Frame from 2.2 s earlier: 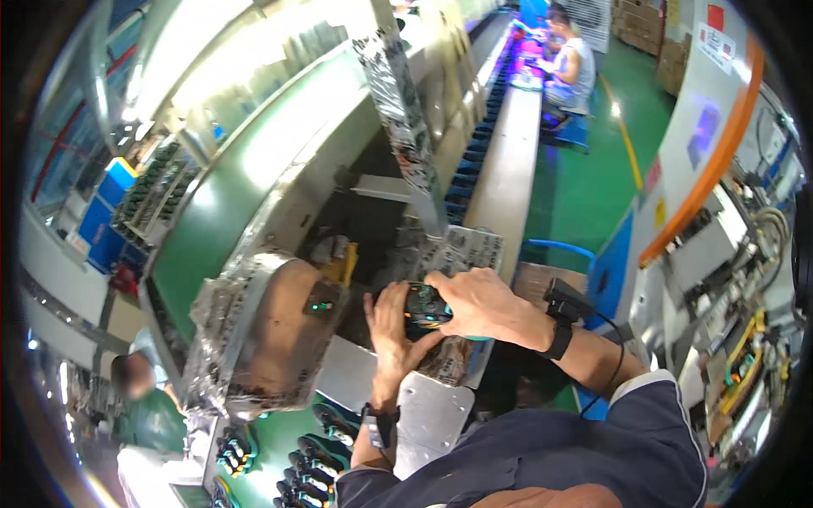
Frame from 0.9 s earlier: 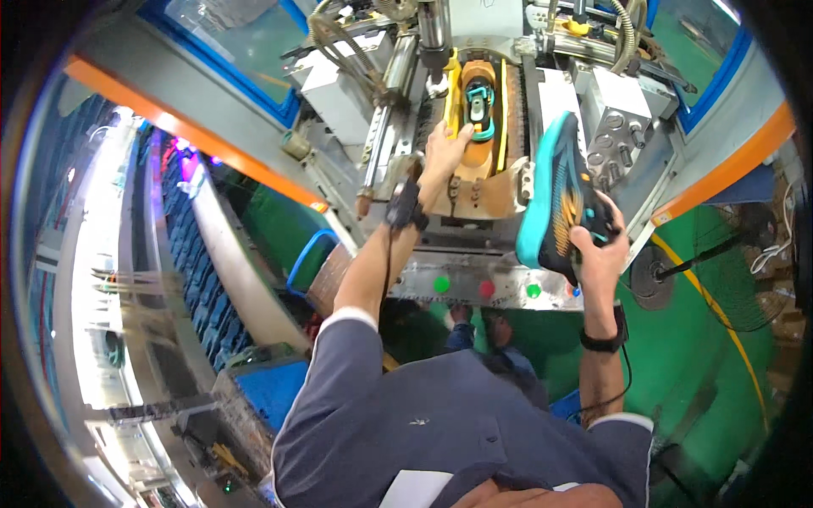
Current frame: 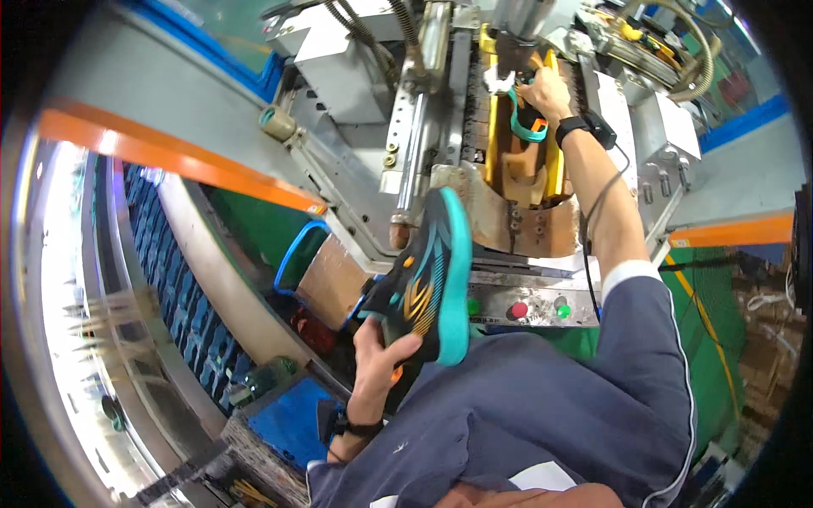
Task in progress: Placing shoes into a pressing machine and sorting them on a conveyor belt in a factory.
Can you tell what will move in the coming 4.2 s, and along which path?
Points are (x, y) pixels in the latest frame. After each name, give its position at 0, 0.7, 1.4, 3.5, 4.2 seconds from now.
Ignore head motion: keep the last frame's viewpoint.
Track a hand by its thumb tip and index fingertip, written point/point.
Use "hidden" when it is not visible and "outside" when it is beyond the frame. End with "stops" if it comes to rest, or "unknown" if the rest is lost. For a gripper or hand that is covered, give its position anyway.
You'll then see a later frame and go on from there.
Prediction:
black sneaker with teal sole: (423, 279) (417, 458) (375, 496) hidden hidden
black sneaker with teal and yellow sole: hidden hidden hidden outside (264, 483)
left hand: (418, 334)/(402, 298) (436, 435)/(430, 428) (383, 481)/(383, 486) outside (254, 485)/(248, 478)
right hand: (531, 87)/(544, 84) (454, 275)/(449, 272) (427, 254)/(426, 238) (260, 456)/(256, 454) (283, 478)/(252, 468)

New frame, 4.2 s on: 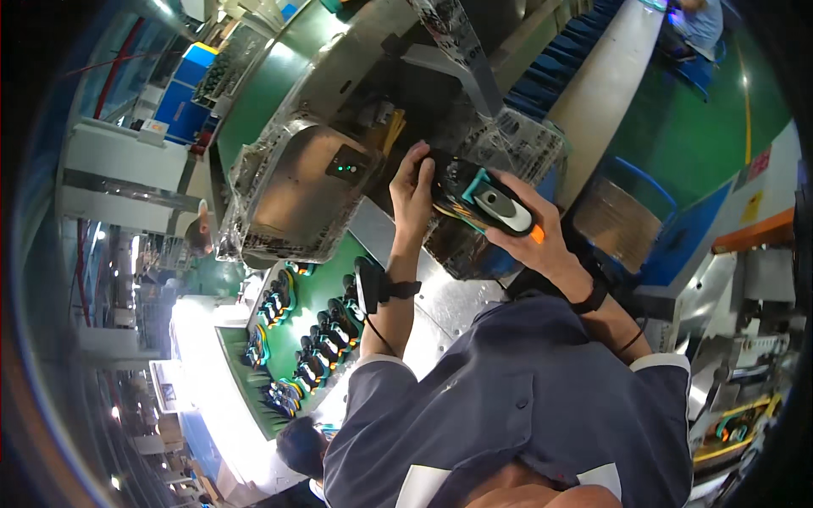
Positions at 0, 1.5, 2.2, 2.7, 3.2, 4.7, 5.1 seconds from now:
black sneaker with teal and yellow sole: (737, 425) (737, 425) (743, 417) (718, 421) (636, 340) (323, 245) (312, 235)
black sneaker with teal and yellow sole: (476, 197) (670, 372) outside (734, 433) (741, 421) stops
left hand: (428, 157)/(432, 144) (642, 371)/(653, 354) (727, 431)/(747, 405) (708, 420)/(717, 396) (614, 364)/(614, 338) (325, 246)/(321, 249) (324, 239)/(311, 236)
right hand: (492, 230)/(500, 175) (640, 423)/(687, 411) outside (741, 440)/(738, 449) (726, 413)/(734, 412) (614, 128)/(622, 111) (627, 127)/(637, 115)

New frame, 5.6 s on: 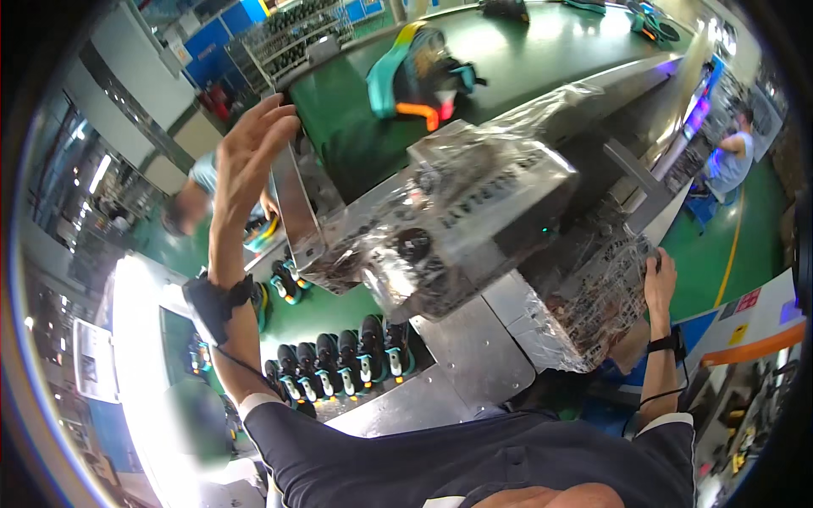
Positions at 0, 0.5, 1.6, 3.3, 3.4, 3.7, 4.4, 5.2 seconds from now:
black sneaker with teal and yellow sole: (701, 484) (701, 484) (701, 484) (701, 484) (701, 484) (703, 481) (701, 474) (591, 447)
black sneaker with teal and yellow sole: (422, 76) (383, 82) (616, 293) outside hidden hidden (702, 493) (705, 490)
left hand: (286, 122)/(276, 101) (418, 45)/(380, 41) (585, 279)/(572, 257) (688, 503)/(691, 490) (690, 503)/(693, 489) (691, 495)/(701, 476) (698, 474)/(699, 463) (579, 459)/(575, 451)
right hand: (652, 258)/(660, 249) (638, 263)/(652, 247) (619, 321)/(648, 286) outside unknown

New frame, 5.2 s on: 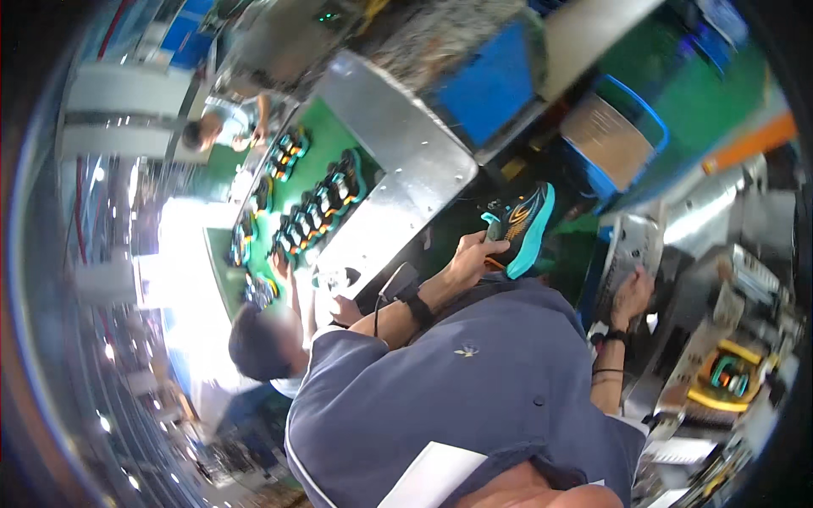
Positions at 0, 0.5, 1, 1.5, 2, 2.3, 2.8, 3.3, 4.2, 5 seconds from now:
black sneaker with teal and yellow sole: (521, 229) (374, 167) (359, 158) (355, 170) stops
black sneaker with teal and yellow sole: hidden hidden hidden (234, 7) (231, 9) outside outside (435, 37) (426, 8) (696, 405)
left hand: (504, 242)/(507, 238) (371, 182)/(369, 182) (371, 167)/(356, 175) (221, 144)/(218, 145) (223, 21)/(214, 33) (230, 10)/(218, 17) (318, 38)/outside (429, 54)/(401, 17) (409, 35)/(389, 14) (713, 350)/(722, 334)
right hand: (633, 276)/(637, 269) (636, 204)/(644, 198) (598, 127)/(603, 118) (495, 19)/(492, 9) (473, 21)/(470, 11) (471, 22)/(470, 14) (450, 0)/outside (461, 66)/(468, 20) (456, 31)/outside (668, 394)/(687, 402)

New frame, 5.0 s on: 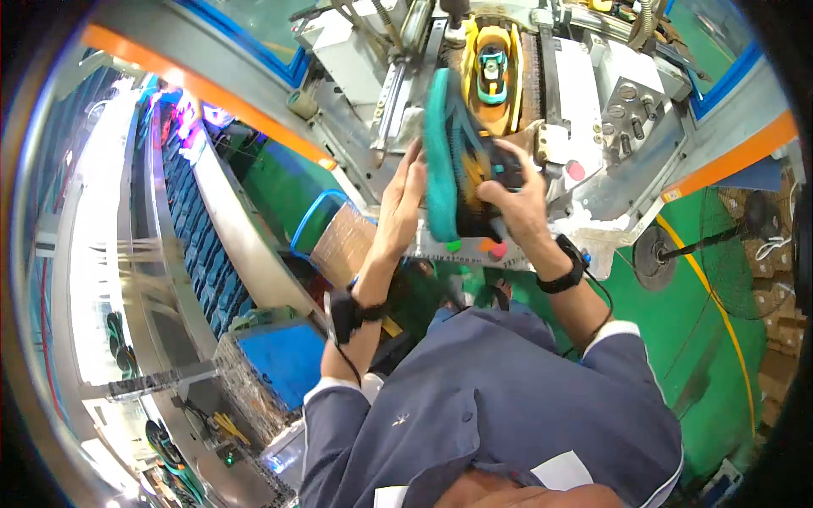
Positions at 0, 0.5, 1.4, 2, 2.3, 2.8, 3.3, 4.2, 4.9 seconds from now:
black sneaker with teal and yellow sole: (492, 70) (487, 63) (353, 271) (396, 379) (378, 437) (368, 461) stops
black sneaker with teal and yellow sole: (464, 159) (613, 132) (479, 62) (489, 66) stops
black sneaker with teal and yellow sole: hidden hidden hidden hidden hidden hidden (182, 475) (155, 463) (236, 399)
left hand: (415, 162)/(414, 142) (504, 75)/(478, 64) (359, 300)/(356, 291) (404, 389)/(405, 386) (382, 440)/(385, 438) (350, 491)/(351, 491) (193, 502)/outside (159, 453)/(136, 463) (254, 409)/(253, 408)
right hand: (481, 189)/(493, 147) (620, 140)/(640, 124) (465, 91)/(471, 79) (437, 219)/(431, 213) (396, 216)/(391, 208) (293, 301)/(286, 297) (252, 386)/(246, 388) (255, 403)/(241, 398) (247, 389)/(220, 377)

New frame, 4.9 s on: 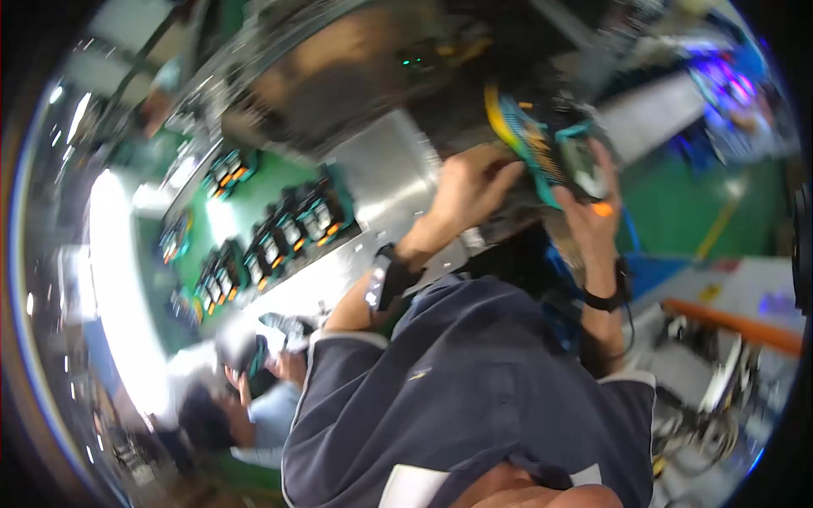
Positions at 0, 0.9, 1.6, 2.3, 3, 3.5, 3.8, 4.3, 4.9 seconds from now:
black sneaker with teal and yellow sole: (635, 459) (635, 459) (635, 459) (628, 461) (601, 381) (516, 366) (431, 292) (320, 164) (268, 135)
black sneaker with teal and yellow sole: (549, 150) (599, 159) (588, 497) (597, 502) (644, 456) (632, 461) (632, 461) hidden hidden
left hand: (520, 174)/(514, 157) (511, 162)/(509, 132) (637, 460)/(637, 447) (625, 459)/(626, 454) (575, 392)/(581, 368) (501, 373)/(501, 359) (425, 303)/(423, 295) (324, 168)/(325, 172) (275, 137)/(268, 133)
right hand: (560, 187)/(593, 143) (571, 183)/(624, 162) (578, 504)/outside outside (644, 447)/(649, 451) (575, 380)/(579, 376) (598, 362)/(606, 360) (618, 160)/(635, 150) (660, 222)/(671, 219)

